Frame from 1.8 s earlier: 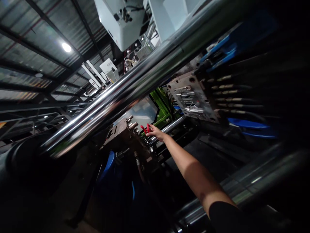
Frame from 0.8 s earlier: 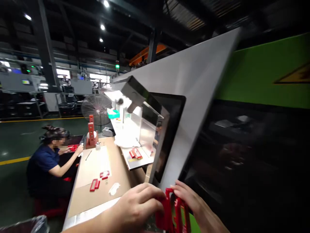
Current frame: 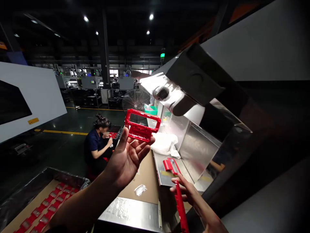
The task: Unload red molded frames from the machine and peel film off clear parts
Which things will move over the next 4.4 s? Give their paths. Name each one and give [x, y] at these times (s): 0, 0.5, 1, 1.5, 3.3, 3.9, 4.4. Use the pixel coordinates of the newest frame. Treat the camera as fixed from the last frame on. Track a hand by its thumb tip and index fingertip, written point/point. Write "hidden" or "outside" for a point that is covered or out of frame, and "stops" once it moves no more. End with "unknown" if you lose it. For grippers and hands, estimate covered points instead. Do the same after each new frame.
red molded plastic frame: [141, 126] [139, 115] [116, 115] [96, 129] [97, 171] [110, 147] [113, 149]
red molded plastic frame: [181, 207] [185, 188] [154, 131] [118, 107] [138, 170] stops
left hand: [127, 129]/[141, 129] [124, 119]/[139, 118] [104, 119]/[115, 116] [88, 133]/[96, 127] [93, 174]/[97, 172] [105, 147]/[115, 149] [107, 149]/[117, 153]
right hand: [176, 228]/[183, 178] [210, 219]/[185, 164] [171, 131]/[147, 123] [135, 102]/[109, 100] [143, 176]/[146, 175] [158, 224]/outside outside

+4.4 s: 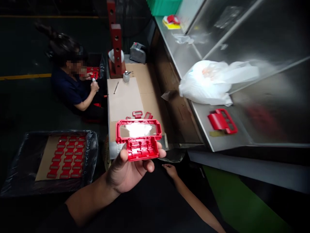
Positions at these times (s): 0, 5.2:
left hand: [126, 153]/[149, 142] outside

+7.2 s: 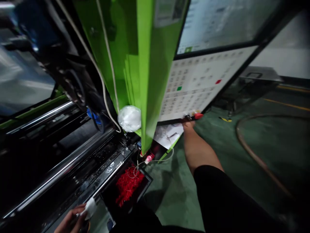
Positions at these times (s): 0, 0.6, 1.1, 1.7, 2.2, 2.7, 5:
small white cloth: hidden [76, 205] [82, 204] [84, 219] [87, 216] [93, 210] [88, 226]
aerosol spray can: hidden hidden [149, 211] outside [128, 232] [133, 232] [164, 129]

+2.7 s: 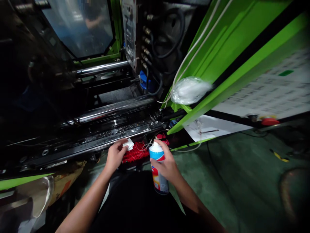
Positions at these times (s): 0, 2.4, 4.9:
small white cloth: [129, 144] [116, 154] [132, 143]
aerosol spray can: [159, 168] [205, 122] hidden
left hand: [127, 145]/[128, 141] [117, 156]/[113, 150] [131, 146]/[128, 141]
right hand: [152, 157]/[155, 141] [205, 119]/[211, 120] [155, 137]/[149, 133]

